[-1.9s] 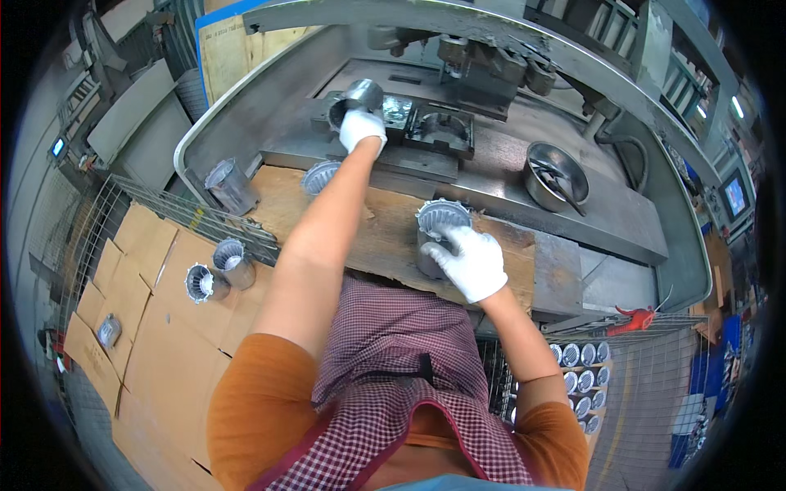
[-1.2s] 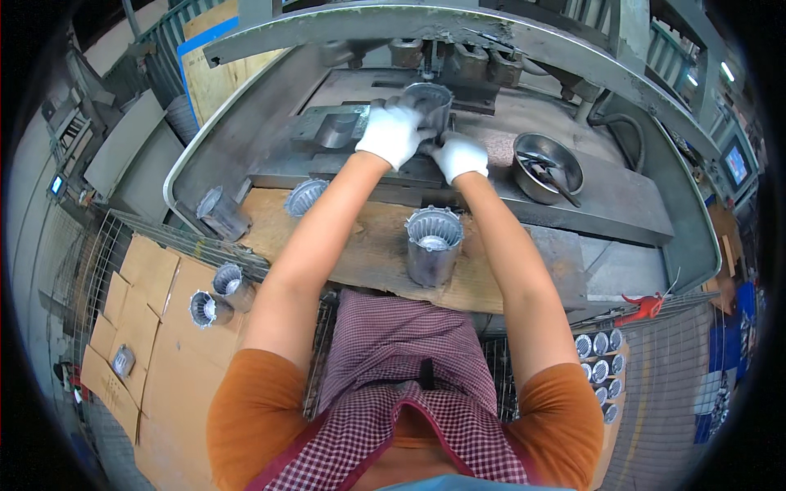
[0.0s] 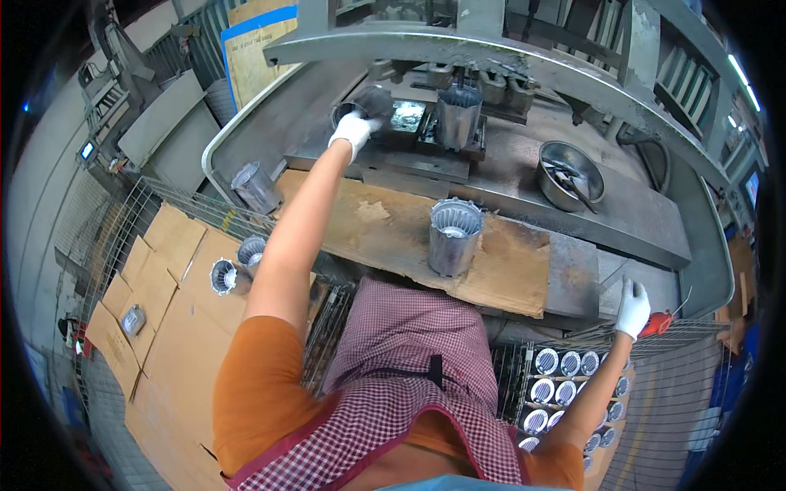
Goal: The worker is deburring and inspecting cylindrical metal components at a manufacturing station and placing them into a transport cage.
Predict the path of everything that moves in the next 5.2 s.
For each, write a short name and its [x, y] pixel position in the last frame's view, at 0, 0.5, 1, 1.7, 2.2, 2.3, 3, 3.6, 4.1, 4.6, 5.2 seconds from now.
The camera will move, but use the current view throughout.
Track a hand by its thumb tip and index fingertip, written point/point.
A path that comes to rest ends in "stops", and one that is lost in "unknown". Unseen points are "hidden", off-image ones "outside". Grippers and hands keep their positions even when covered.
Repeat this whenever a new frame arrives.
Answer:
finned cylindrical metal housing: [453, 237] [453, 237] [494, 237] [500, 255] [490, 258] [490, 258] [443, 235] stops
red air blow gun: [656, 324] [656, 324] [639, 306] [538, 299] [523, 307] [523, 303] [643, 285] [654, 317] stops
thin dark-handled brush: [577, 193] [577, 193] [577, 193] [577, 193] [577, 193] [577, 193] [577, 193] [577, 193] [577, 193] [575, 188] [484, 109]
left hand: [383, 119]/[374, 113] [392, 139]/[369, 131] [500, 258]/[498, 224] [505, 273]/[507, 251] [491, 276]/[489, 257] [490, 278]/[487, 258] [436, 228]/[422, 204] [394, 214]/[380, 189] [399, 218]/[391, 208] stops
right hand: [627, 279]/[633, 282] [632, 272]/[642, 272] [626, 301]/[635, 289] [518, 307]/[529, 298] [508, 314]/[519, 305] [504, 318]/[516, 308] [627, 278]/[630, 281] [639, 292]/[651, 287] [631, 285]/[633, 287] [576, 194]/[591, 185] [489, 113]/[498, 108]

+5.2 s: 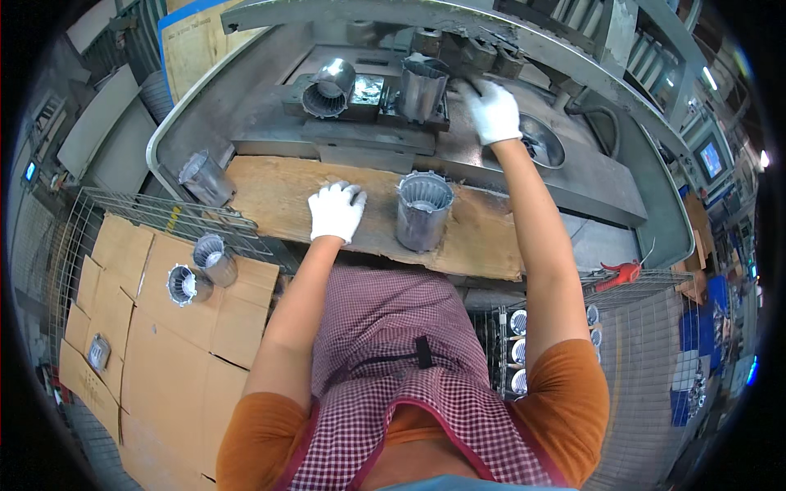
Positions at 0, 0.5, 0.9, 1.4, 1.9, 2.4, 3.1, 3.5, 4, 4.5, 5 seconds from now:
finned cylindrical metal housing: [422, 211] [422, 211] [430, 210] [479, 287] [522, 321] [587, 376] [586, 410] [596, 407] hidden hidden hidden
finned cylindrical metal housing: [215, 259] [215, 259] [215, 259] [215, 259] [215, 259] [215, 259] [215, 259] [215, 259] [215, 259] [234, 273] [254, 287]
thin dark-handled brush: [459, 81] [547, 118] [548, 163] [548, 163] hidden hidden hidden hidden hidden hidden hidden
left hand: [361, 195]/[355, 189] [356, 186]/[345, 168] [431, 246]/[407, 219] [462, 326]/[455, 295] [489, 364]/[515, 286] [578, 292]/[589, 253] [577, 262]/[587, 250] [584, 269]/[591, 256] [553, 291]/[556, 272] [217, 209]/[212, 203] [248, 264]/[235, 271]
right hand: [461, 85]/[468, 81] [554, 121]/[556, 121] [555, 187]/[574, 174] [523, 275]/[533, 260] [548, 313]/[506, 288] [589, 381]/[594, 393] [589, 404]/[591, 411] [598, 372]/[605, 374] [583, 247]/[590, 236] [596, 233]/[598, 235] [599, 233]/[599, 234]

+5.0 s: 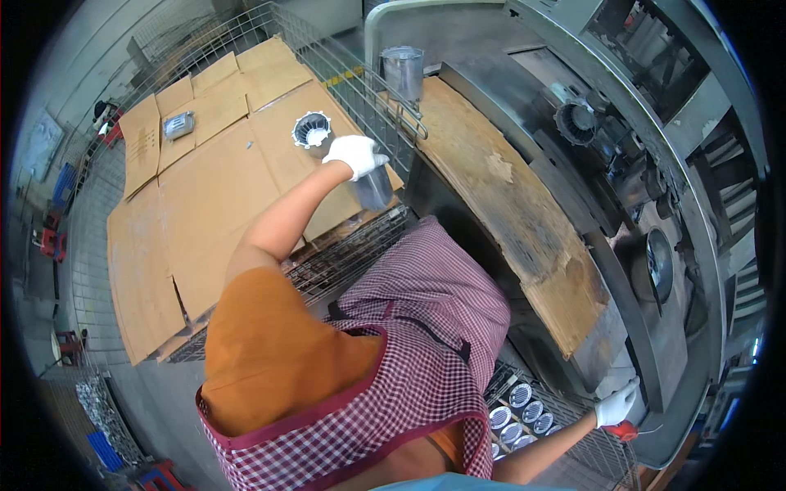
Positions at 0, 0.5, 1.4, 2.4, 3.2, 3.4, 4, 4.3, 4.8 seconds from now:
finned cylindrical metal housing: [371, 182] [457, 103] stops
flattened cardboard sheet: [214, 102] [214, 102] [214, 102] [214, 102] [214, 102] [214, 102] [212, 107] [213, 117] [218, 152]
left hand: [384, 160]/[367, 157] [472, 73]/[449, 69] [526, 179]/[523, 146] [523, 177]/[522, 165] [181, 177]/[190, 168] [176, 171]/[181, 165] [183, 159]/[186, 161] [190, 173]/[194, 177] [167, 150]/[175, 149]
right hand: [635, 383]/[633, 384] [636, 380]/[632, 385] [638, 380]/[646, 378] [643, 378]/[647, 376] [595, 357]/[602, 366] [591, 346]/[600, 354] [549, 371]/[558, 378] [565, 349]/[577, 355] [576, 304]/[589, 307]

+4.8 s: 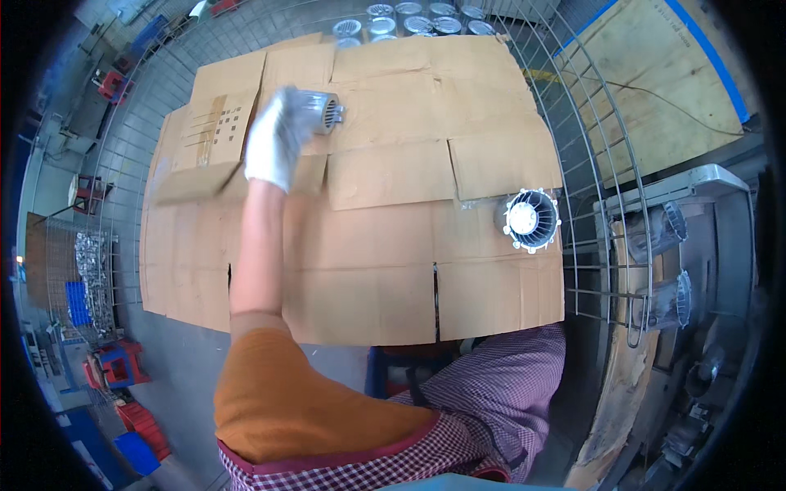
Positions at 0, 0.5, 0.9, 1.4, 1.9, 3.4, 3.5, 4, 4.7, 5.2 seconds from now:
finned cylindrical metal housing: [312, 113] [336, 117] [594, 257] [647, 351] [647, 309] hidden hidden hidden hidden hidden
left hand: [279, 94]/[293, 91] [330, 87]/[320, 91] [610, 250]/[593, 220] [645, 357]/[665, 348] [661, 319]/[680, 287] [639, 372]/[660, 350] [641, 372]/[666, 348] [636, 378]/[661, 358] unknown
right hand: [582, 458]/[587, 464] [579, 478]/[582, 484] outside outside outside outside stops

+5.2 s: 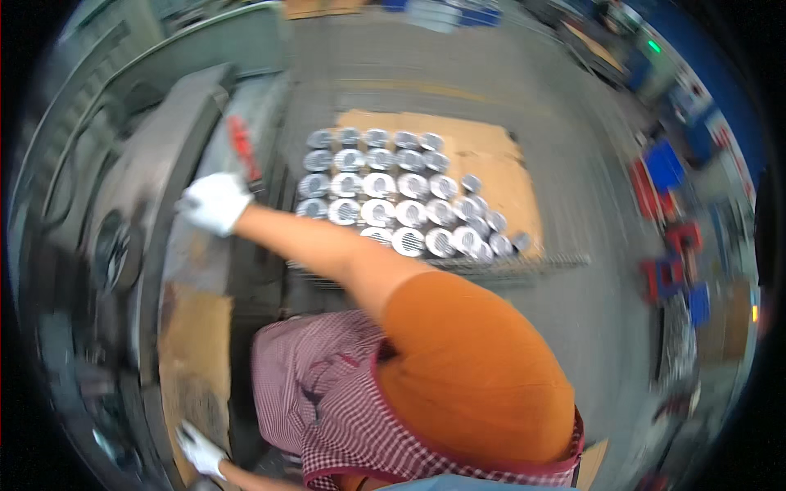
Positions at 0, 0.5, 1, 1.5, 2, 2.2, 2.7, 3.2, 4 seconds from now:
finned cylindrical metal housing: [95, 346] [95, 346] [95, 346] [128, 435] [181, 409] stops
finned cylindrical metal housing: [119, 426] [119, 426] [119, 426] [119, 426] [115, 430] [102, 380] stops
finned cylindrical metal housing: hidden outside outside outside outside outside outside [202, 487] [122, 445]
left hand: [185, 423]/[175, 429] [185, 418]/[168, 437] [195, 409]/[183, 416] [134, 430]/[138, 438] [118, 428]/[124, 437] [113, 389]/[110, 396] [117, 448]/[120, 452] [174, 474]/[184, 477] [125, 421]/[127, 434]
right hand: [185, 209]/[200, 206] [212, 174]/[227, 169] [107, 365]/[100, 354] [123, 402]/[118, 387] [160, 402]/[144, 384] [134, 387]/[130, 362] [123, 375]/[119, 350] [116, 352]/[117, 329] [214, 172]/[226, 160]

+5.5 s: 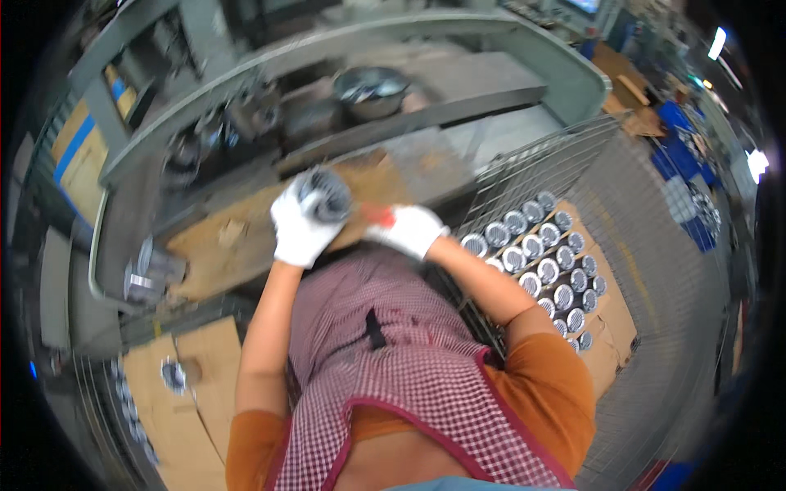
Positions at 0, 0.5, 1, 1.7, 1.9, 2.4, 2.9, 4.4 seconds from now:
finned cylindrical metal housing: [322, 196] [314, 199] [275, 212] [276, 211] [276, 211] [276, 211] [276, 211] [282, 208]
red air blow gun: [378, 217] [373, 222] [492, 109] [537, 146] stops
left hand: [342, 211]/[324, 204] [338, 215]/[315, 201] [277, 212]/[249, 200] [241, 225]/[228, 225] [234, 220]/[211, 210] [241, 224]/[232, 225] [242, 222]/[235, 223] [306, 236]/[280, 224]
right hand: [366, 239]/[371, 230] [362, 241]/[374, 228] [470, 118]/[482, 114] [485, 136]/[493, 137] [488, 136]/[495, 142] [480, 129]/[490, 128] [384, 93]/[390, 85] [411, 127]/[425, 95]

